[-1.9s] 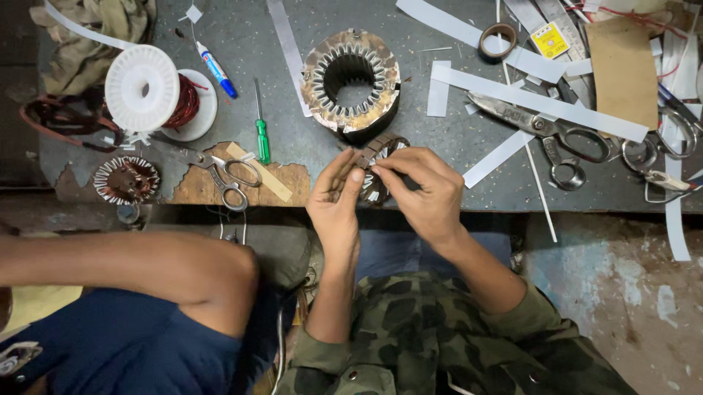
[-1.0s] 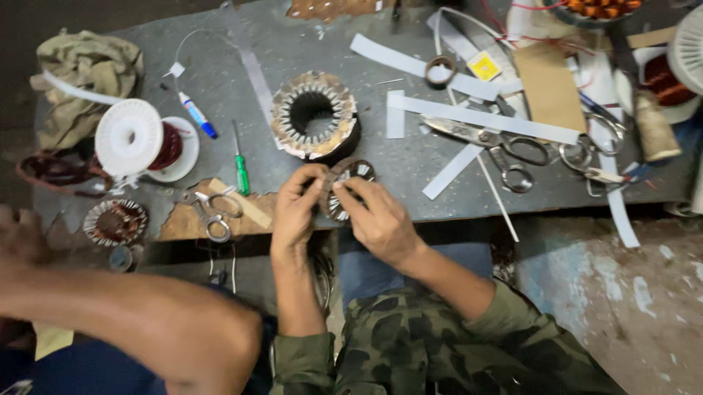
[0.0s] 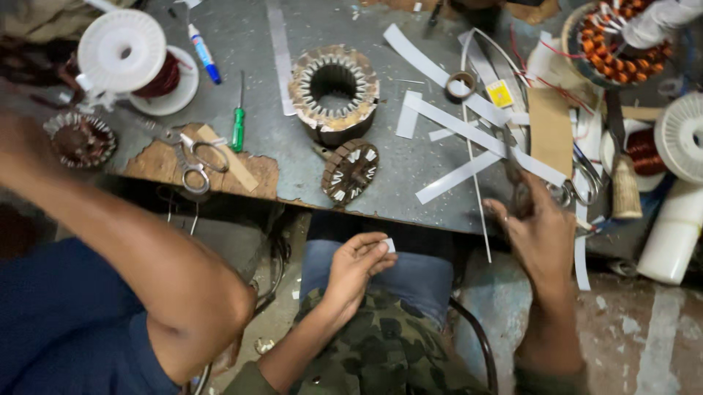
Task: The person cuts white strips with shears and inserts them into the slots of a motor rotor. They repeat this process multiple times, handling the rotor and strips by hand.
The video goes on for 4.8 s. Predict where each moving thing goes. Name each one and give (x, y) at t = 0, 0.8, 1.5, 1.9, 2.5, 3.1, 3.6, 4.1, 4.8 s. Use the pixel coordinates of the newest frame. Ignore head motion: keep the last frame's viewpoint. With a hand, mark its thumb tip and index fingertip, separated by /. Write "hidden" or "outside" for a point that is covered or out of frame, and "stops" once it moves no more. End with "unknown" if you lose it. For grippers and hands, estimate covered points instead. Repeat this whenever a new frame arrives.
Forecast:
large dark metal shears: (515, 176) (457, 248) (480, 222) (477, 229) (423, 282) (422, 260) (418, 262) (453, 273) (485, 179)
long white insulation strip: (457, 177) (430, 204) (455, 219) (454, 219) (452, 205) (461, 209) (459, 211) (469, 193) (469, 193)
small flat white strip piece: (389, 245) (376, 227) hidden hidden hidden hidden hidden (404, 241) hidden
left hand: (383, 246)/(386, 238) (374, 231)/(372, 217) (389, 240)/(398, 228) (395, 243)/(394, 218) (402, 217)/(401, 209) (412, 227)/(413, 218) (409, 226)/(407, 218) (406, 243)/(403, 235) (410, 306)/(408, 297)
right hand: (495, 208)/(524, 173) (415, 239)/(443, 230) (411, 233)/(453, 218) (409, 236)/(449, 225) (420, 307)/(417, 268) (417, 298)/(412, 250) (406, 300)/(408, 253) (438, 280)/(441, 238) (436, 303)/(439, 270)

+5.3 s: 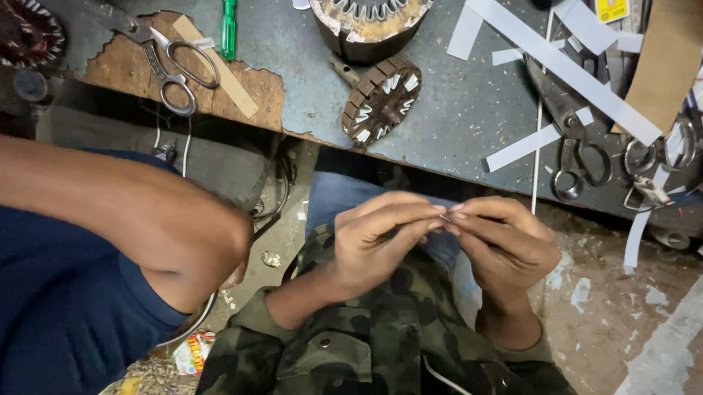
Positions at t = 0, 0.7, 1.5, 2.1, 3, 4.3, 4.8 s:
large dark metal shears: (570, 125) (570, 125) (570, 125) (570, 125) (576, 127) (541, 234) (573, 198)
long white insulation strip: (536, 140) (536, 140) (536, 140) (536, 140) (536, 140) (498, 176) (526, 184)
small folded white strip piece: (445, 217) (403, 129) (378, 105) (371, 103) hidden hidden hidden
left hand: (426, 218)/(435, 208) (350, 139)/(346, 122) (352, 105)/(357, 89) (348, 101)/(344, 78) (448, 229)/(454, 219) (422, 188)/(422, 179) (445, 199)/(459, 185)
right hand: (451, 221)/(462, 211) (402, 134)/(415, 119) (381, 107)/(389, 97) (403, 124)/(410, 114) (575, 188)/(615, 135) (540, 221)/(493, 206) (483, 192)/(545, 188)

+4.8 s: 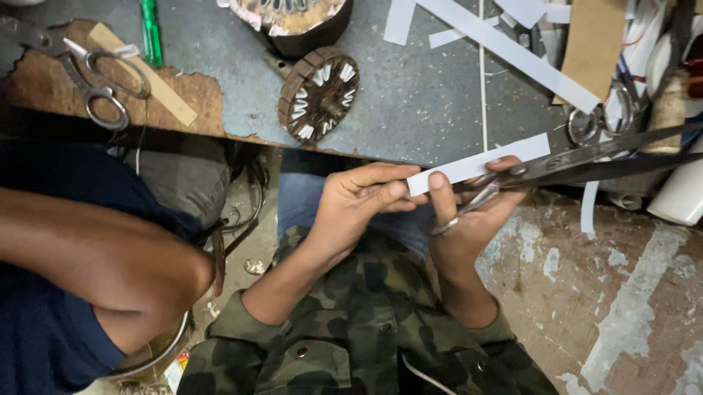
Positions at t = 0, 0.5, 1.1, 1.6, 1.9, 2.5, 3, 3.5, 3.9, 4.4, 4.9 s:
large dark metal shears: (521, 173) (523, 184) (519, 188) (521, 190) (520, 190) (519, 189) (521, 188) (515, 186) (432, 229) (445, 210) (432, 206)
long white insulation strip: (479, 165) (478, 173) (478, 175) (479, 175) (479, 176) (478, 176) (480, 177) (480, 169) (470, 135) (495, 156) (491, 150)
left hand: (400, 188)/(413, 172) (399, 199)/(410, 183) (397, 201)/(409, 184) (400, 200)/(412, 183) (401, 199)/(413, 183) (391, 189)/(413, 182) (387, 185)/(414, 182) (413, 195)/(416, 170) (402, 156)/(403, 140) (421, 173)/(424, 160) (420, 167)/(421, 154)
right hand: (437, 177)/(495, 166) (432, 190)/(489, 174) (434, 192)/(488, 177) (435, 192)/(489, 179) (438, 192)/(490, 178) (439, 189)/(490, 178) (440, 191)/(492, 177) (434, 183)/(484, 174) (415, 255)/(434, 204) (439, 266)/(417, 198) (411, 250)/(414, 195)

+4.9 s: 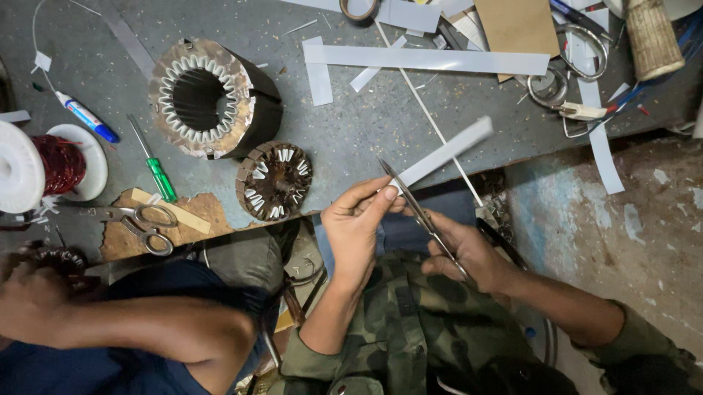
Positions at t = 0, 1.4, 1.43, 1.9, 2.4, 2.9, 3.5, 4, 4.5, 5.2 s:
large dark metal shears: (424, 219) (424, 111) (424, 111) (424, 111) (424, 111) (424, 111) (424, 111) (424, 111) (424, 111) (459, 109)
long white insulation strip: (444, 153) (422, 136) stops
small folded white strip piece: hidden (391, 299) (391, 299) (333, 254) (274, 177) (262, 184) (251, 185) (253, 189) hidden hidden
left hand: (390, 192)/(388, 179) (378, 308)/(371, 308) (375, 301)/(369, 296) (338, 260)/(324, 255) (239, 204)/(226, 193) (246, 194)/(238, 178) (236, 191)/(244, 176) (235, 181)/(249, 170) (244, 246)/(227, 233) (385, 289)/(386, 276)
right hand: (423, 267)/(409, 213) (382, 288)/(397, 285) (381, 278)/(395, 279) (345, 259)/(337, 249) (284, 181)/(283, 171) (268, 188)/(265, 174) (259, 185)/(255, 180) (260, 184)/(257, 179) (418, 143)/(407, 129) (486, 162)/(476, 99)

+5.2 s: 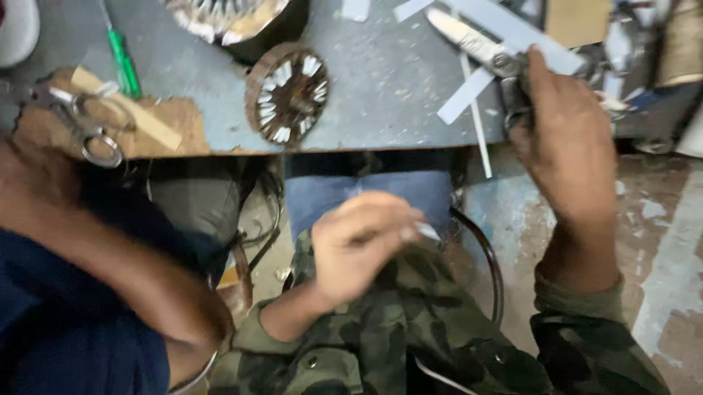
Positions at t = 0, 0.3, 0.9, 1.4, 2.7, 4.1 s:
large dark metal shears: (507, 66) (536, 88) (499, 171) (534, 142) (431, 188) (496, 60)
long white insulation strip: (466, 95) (466, 95) (436, 133) (475, 143) (463, 126) (455, 40)
small flat white strip piece: (426, 230) (410, 171) (393, 157) hidden hidden hidden
left hand: (408, 236)/(412, 223) (400, 173)/(404, 162) (389, 162)/(386, 144) (398, 178)/(412, 158) (402, 146)/(403, 129) (390, 389)/(426, 386)
right hand: (520, 129)/(540, 54) (498, 106)/(532, 70) (443, 173)/(476, 156) (442, 161)/(500, 144) (426, 244)/(417, 182) (527, 104)/(523, 49)

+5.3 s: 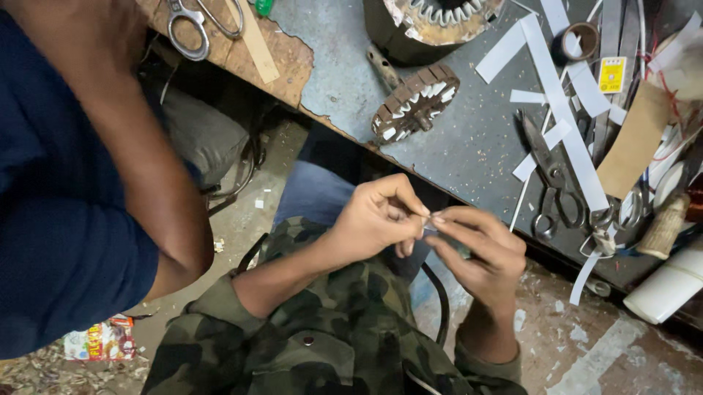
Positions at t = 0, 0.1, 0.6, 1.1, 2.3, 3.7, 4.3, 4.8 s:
small flat white strip piece: hidden hidden hidden hidden hidden (400, 179) (425, 235) (403, 216)
small folded white strip piece: (429, 223) (428, 227) (453, 171) (414, 118) (418, 100) hidden hidden hidden
left hand: (426, 223)/(425, 214) (423, 223)/(423, 214) (390, 130)/(383, 101) (395, 119)/(396, 94) (406, 109)/(407, 83) (389, 169)/(394, 157) (419, 226)/(417, 215) (417, 224)/(424, 214)
right hand: (437, 234)/(444, 219) (435, 234)/(445, 220) (457, 177)/(473, 168) (423, 126)/(433, 116) (429, 105)/(441, 97) (555, 213)/(572, 194) (527, 348)/(541, 343) (435, 234)/(443, 224)

